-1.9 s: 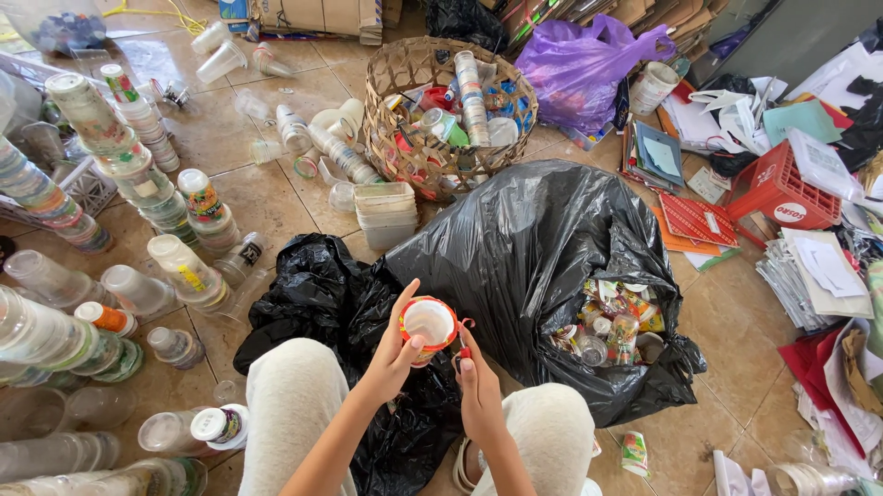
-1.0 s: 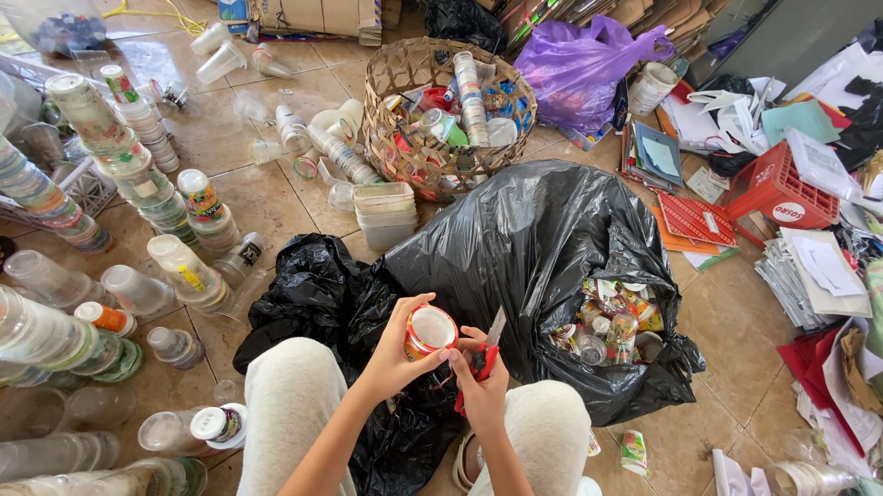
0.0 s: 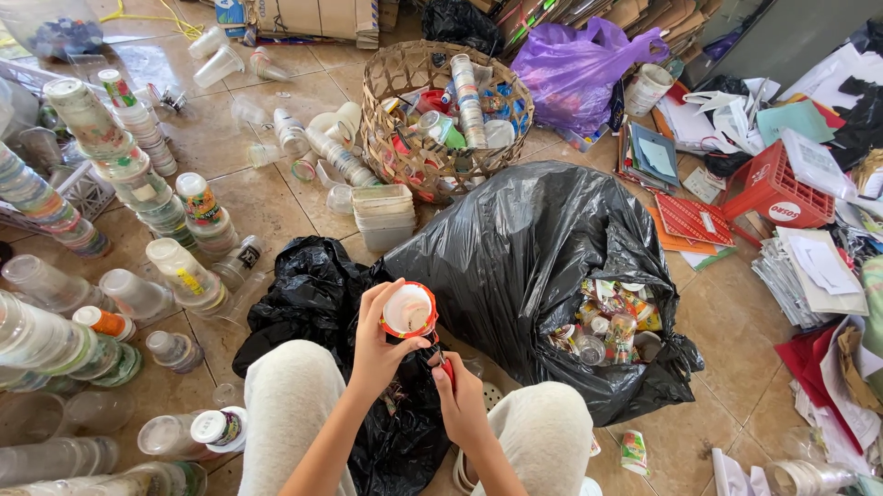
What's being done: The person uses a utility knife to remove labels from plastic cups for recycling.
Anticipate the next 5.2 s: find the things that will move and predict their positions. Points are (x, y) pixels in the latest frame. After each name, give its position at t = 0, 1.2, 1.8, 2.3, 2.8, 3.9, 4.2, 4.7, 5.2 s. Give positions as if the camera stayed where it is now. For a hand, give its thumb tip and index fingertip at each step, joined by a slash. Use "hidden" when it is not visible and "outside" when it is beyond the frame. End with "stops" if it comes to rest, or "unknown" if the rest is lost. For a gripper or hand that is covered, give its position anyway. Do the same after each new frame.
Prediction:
red and white plastic cup: (408, 313) (404, 319) (413, 325) (414, 332) (417, 336) (418, 331) (421, 332) (411, 331) (420, 339)
left hand: (435, 346)/(402, 284) (425, 357)/(392, 283) (426, 355)/(405, 287) (422, 354)/(402, 287) (421, 349)/(404, 287) (427, 341)/(402, 287) (433, 344)/(408, 290) (419, 336)/(390, 290) (429, 347)/(403, 296)
right hand: (436, 369)/(429, 365) (428, 374)/(430, 355) (434, 375)/(436, 355) (430, 377)/(434, 363) (432, 376)/(434, 366) (444, 363)/(436, 357) (448, 355)/(437, 355) (438, 358)/(436, 350) (450, 347)/(441, 352)

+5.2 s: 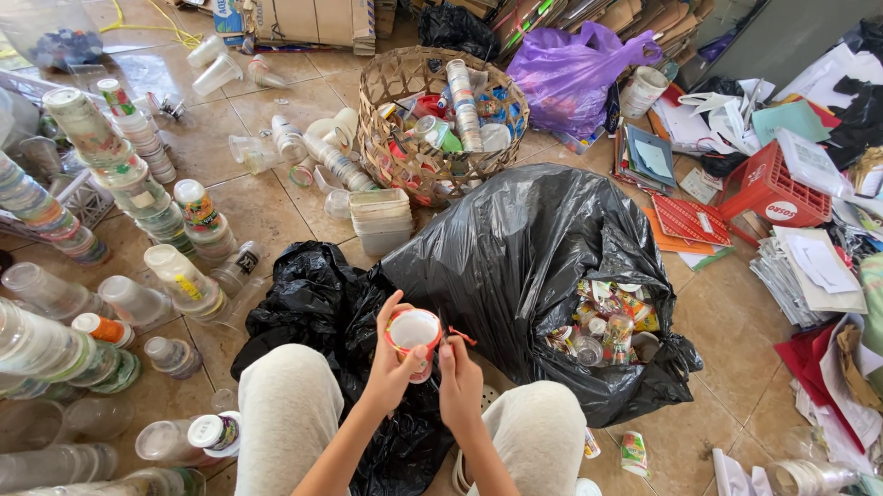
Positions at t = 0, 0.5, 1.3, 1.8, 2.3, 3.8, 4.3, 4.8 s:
red and white plastic cup: (415, 340) (414, 345) (384, 372) (379, 377) (354, 372) (405, 392) (405, 388) (409, 385)
red utility knife: (448, 353) (446, 351) (444, 366) (438, 355) (467, 397) (421, 341) (421, 334) (425, 327)
left hand: (425, 348)/(398, 297) (423, 356)/(407, 299) (410, 347)/(399, 321) (411, 353)/(399, 324) (384, 339)/(359, 319) (411, 354)/(421, 342) (412, 350)/(421, 337) (419, 349)/(424, 324)
right hand: (445, 348)/(437, 353) (447, 346)/(433, 353) (422, 362)/(427, 357) (425, 363)/(432, 366) (443, 387)/(451, 396) (442, 451)/(445, 443) (433, 416)/(432, 418) (443, 322)/(416, 333)

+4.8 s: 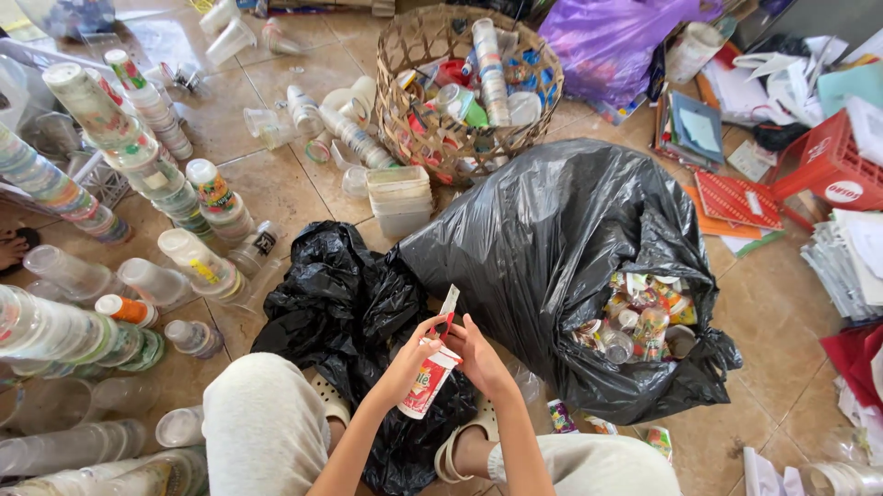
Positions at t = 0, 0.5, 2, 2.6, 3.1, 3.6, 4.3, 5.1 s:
red and white plastic cup: (428, 382) (436, 357) (420, 337) (416, 339) (416, 339) (419, 340) (416, 351) (419, 347)
red utility knife: (446, 318) (504, 316) (455, 365) (455, 366) (454, 367) (453, 341) (454, 349) (479, 358)
left hand: (439, 344)/(445, 315) (450, 388)/(421, 305) (427, 355)/(405, 298) (421, 356)/(402, 294) (426, 359)/(405, 296) (433, 357)/(409, 296) (418, 368)/(417, 294) (423, 336)/(420, 299)
right hand: (465, 313)/(436, 322) (505, 320)/(503, 314) (450, 376)/(454, 337) (454, 376)/(455, 340) (454, 378)/(451, 341) (456, 358)/(458, 320) (458, 360)/(456, 323) (438, 362)/(463, 331)

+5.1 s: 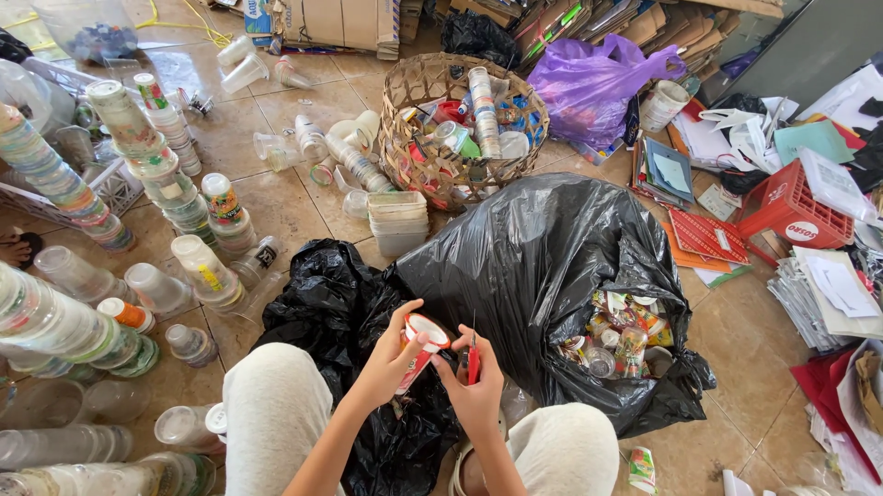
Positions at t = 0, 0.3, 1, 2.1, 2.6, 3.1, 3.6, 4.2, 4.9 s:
red and white plastic cup: (419, 347) (414, 379) (401, 356) (415, 334) (407, 335) (402, 347) (398, 359) (379, 336) (353, 335)
red utility knife: (473, 358) (481, 353) (491, 344) (445, 359) (456, 369) (447, 374) (455, 375) (430, 369) (409, 374)
left hand: (423, 336)/(421, 304) (420, 339)/(429, 335) (386, 316)/(429, 318) (416, 340)/(409, 299) (425, 364)/(405, 310) (409, 372)/(418, 326) (405, 390)/(409, 340) (391, 337)/(395, 302) (383, 327)/(378, 313)
right hand: (436, 362)/(460, 334) (444, 359)/(460, 334) (459, 352)/(469, 338) (438, 365)/(441, 332) (446, 373)/(447, 338) (437, 380)/(436, 344) (447, 384)/(443, 347) (439, 365)/(419, 360) (407, 381)/(409, 355)

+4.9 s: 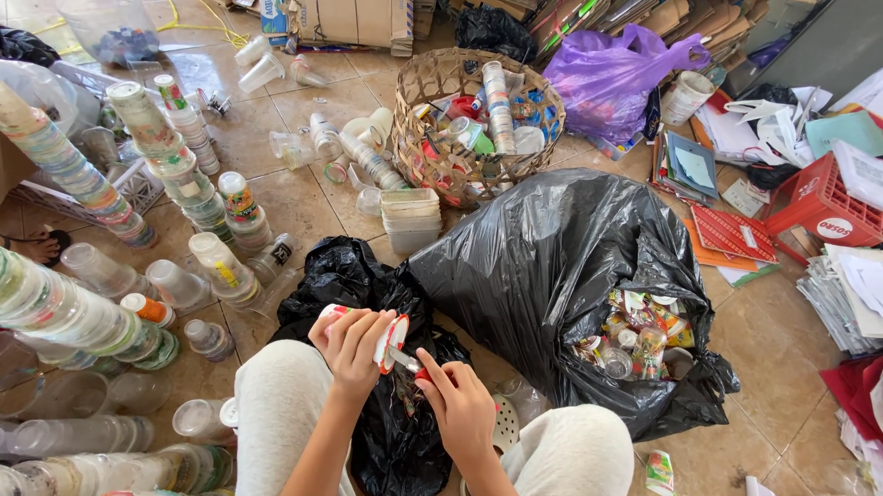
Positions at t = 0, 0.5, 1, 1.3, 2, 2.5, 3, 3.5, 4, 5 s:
red and white plastic cup: (366, 332) (374, 329) (380, 329) (378, 330) (378, 330) (378, 331) (381, 333) (405, 342) (412, 346) (376, 324)
red utility knife: (421, 372) (439, 380) (445, 400) stops
left hand: (395, 324)/(390, 310) (405, 327)/(403, 311) (407, 333)/(412, 321) (407, 334)/(410, 318) (408, 329)/(406, 313) (410, 328)/(407, 315) (413, 329)/(408, 313) (435, 343)/(432, 326) (437, 347)/(436, 330) (394, 317)/(388, 302)
right hand: (419, 379)/(422, 352) (447, 371)/(429, 347) (444, 374)/(422, 363) (435, 382)/(421, 360) (439, 381)/(421, 363) (438, 379)/(422, 360) (441, 376)/(424, 359) (446, 370)/(435, 390) (440, 366)/(449, 405) (442, 365)/(443, 404)

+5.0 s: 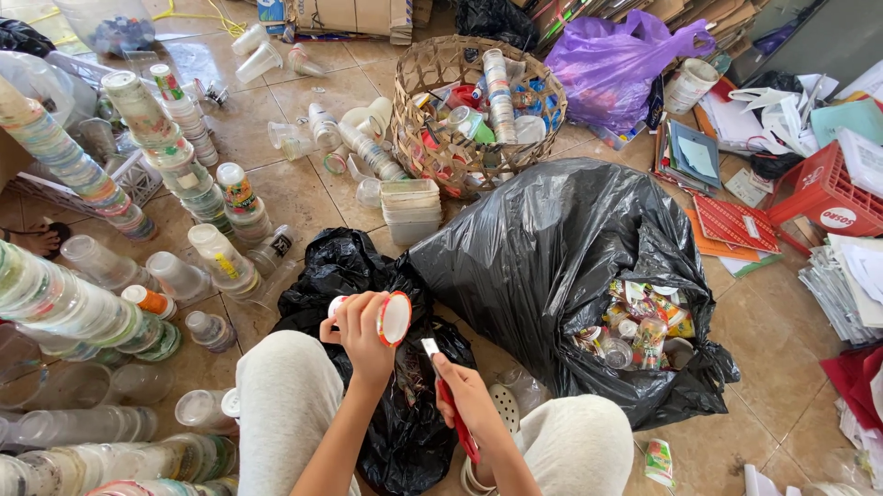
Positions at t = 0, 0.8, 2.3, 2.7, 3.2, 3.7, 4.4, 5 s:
red and white plastic cup: (375, 317) (400, 329) (405, 341) (408, 340) (416, 347) (414, 328) (412, 332) (419, 341)
red utility knife: (447, 395) (460, 351) (454, 334) (455, 336) (466, 336) (462, 338) (475, 334) (462, 369)
left hand: (394, 309)/(388, 294) (423, 320)/(394, 295) (417, 323)/(427, 321) (388, 298)/(428, 310) (399, 305)/(438, 312) (393, 301)/(422, 295) (422, 339)/(422, 305) (431, 362)/(424, 315)
right hand: (442, 357)/(443, 396) (439, 342)/(447, 340) (447, 328)/(443, 337) (451, 336)/(439, 306) (452, 341)/(449, 311) (452, 338)/(449, 310) (465, 338)/(471, 309) (456, 346)/(459, 310)

